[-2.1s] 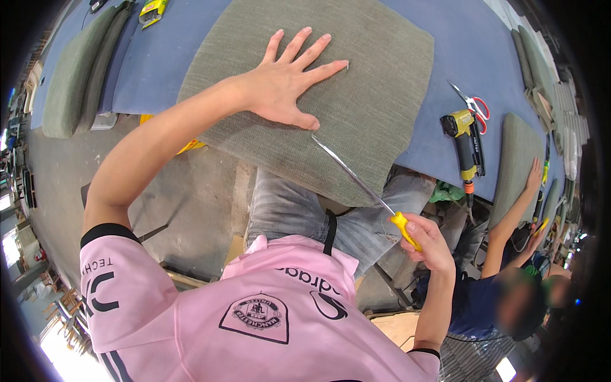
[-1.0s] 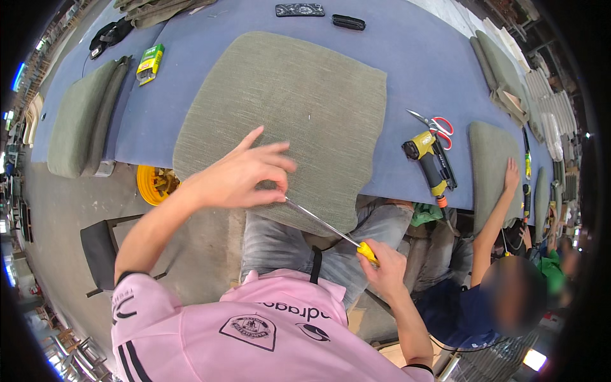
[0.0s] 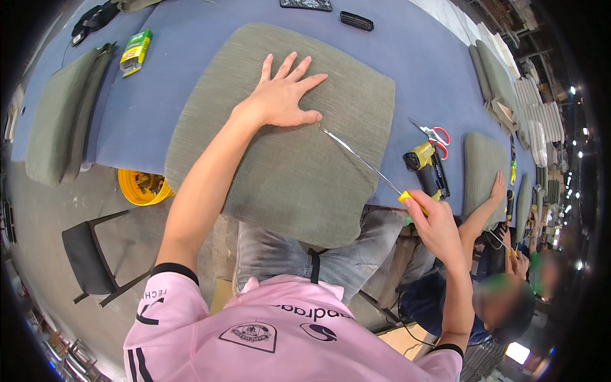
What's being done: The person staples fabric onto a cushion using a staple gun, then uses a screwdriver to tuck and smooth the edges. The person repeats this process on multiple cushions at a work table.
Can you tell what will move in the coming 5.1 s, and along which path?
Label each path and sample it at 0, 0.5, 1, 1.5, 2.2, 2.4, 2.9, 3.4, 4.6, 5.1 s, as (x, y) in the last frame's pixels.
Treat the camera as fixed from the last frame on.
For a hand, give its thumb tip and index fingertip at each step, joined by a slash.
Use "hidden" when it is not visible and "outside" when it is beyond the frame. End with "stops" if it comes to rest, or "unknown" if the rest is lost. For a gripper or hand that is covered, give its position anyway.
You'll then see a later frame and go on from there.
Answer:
yellow-handled screwdriver: (390, 183) (384, 170) (386, 173) (387, 175) (380, 172) (381, 167) (365, 227) (414, 252) (404, 131) (401, 111)
left hand: (315, 119)/(323, 76) (314, 119)/(324, 76) (318, 122)/(326, 77) (319, 121)/(325, 77) (322, 136)/(332, 89) (320, 128)/(322, 116) (224, 157)/(228, 149) (321, 65)/(326, 53) (330, 78)/(329, 53) (331, 79)/(332, 53)
right hand: (407, 202)/(406, 200) (399, 189)/(402, 176) (405, 186)/(404, 177) (405, 192)/(408, 196) (395, 186)/(403, 177) (394, 185)/(405, 177) (384, 240)/(390, 228) (441, 253)/(438, 244) (426, 153)/(425, 146) (423, 122)/(420, 112)

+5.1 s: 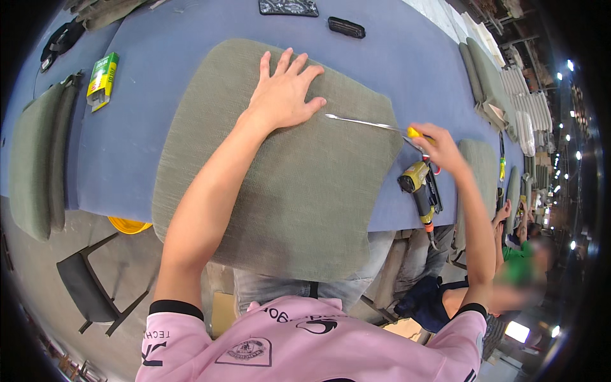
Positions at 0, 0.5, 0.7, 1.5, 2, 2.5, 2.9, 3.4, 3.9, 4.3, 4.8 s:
yellow-handled screwdriver: (393, 129) (386, 125) (388, 120) (383, 139) (384, 130) (438, 143) stops
green fabric-covered seat cushion: (273, 162) (272, 161) (277, 161) (270, 161) (307, 173) stops
left hand: (318, 100)/(317, 69) (314, 103)/(313, 69) (315, 107)/(315, 69) (324, 108)/(317, 68) (320, 102)/(314, 91) (318, 93)/(308, 96) (334, 118)/(323, 126) (336, 121)/(330, 126) (342, 123)/(334, 120) (340, 123)/(336, 122) (336, 125)/(337, 123)
right hand: (415, 139)/(413, 128) (405, 137)/(404, 123) (402, 130)/(404, 116) (398, 154)/(405, 149) (388, 144)/(401, 138) (414, 156)/(414, 150) (340, 136)/(349, 133) (338, 135)/(347, 134) (343, 136)/(349, 134) stops

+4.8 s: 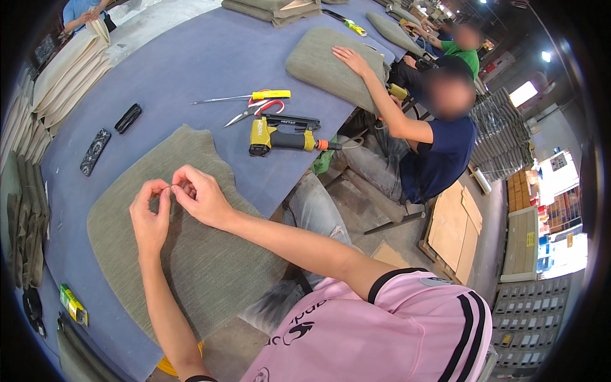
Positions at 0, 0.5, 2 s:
left hand: (164, 190)/(164, 188) (168, 192)/(167, 187) (126, 195)/(122, 190)
right hand: (176, 189)/(178, 184) (177, 187)/(179, 186) (284, 214)/(281, 210)

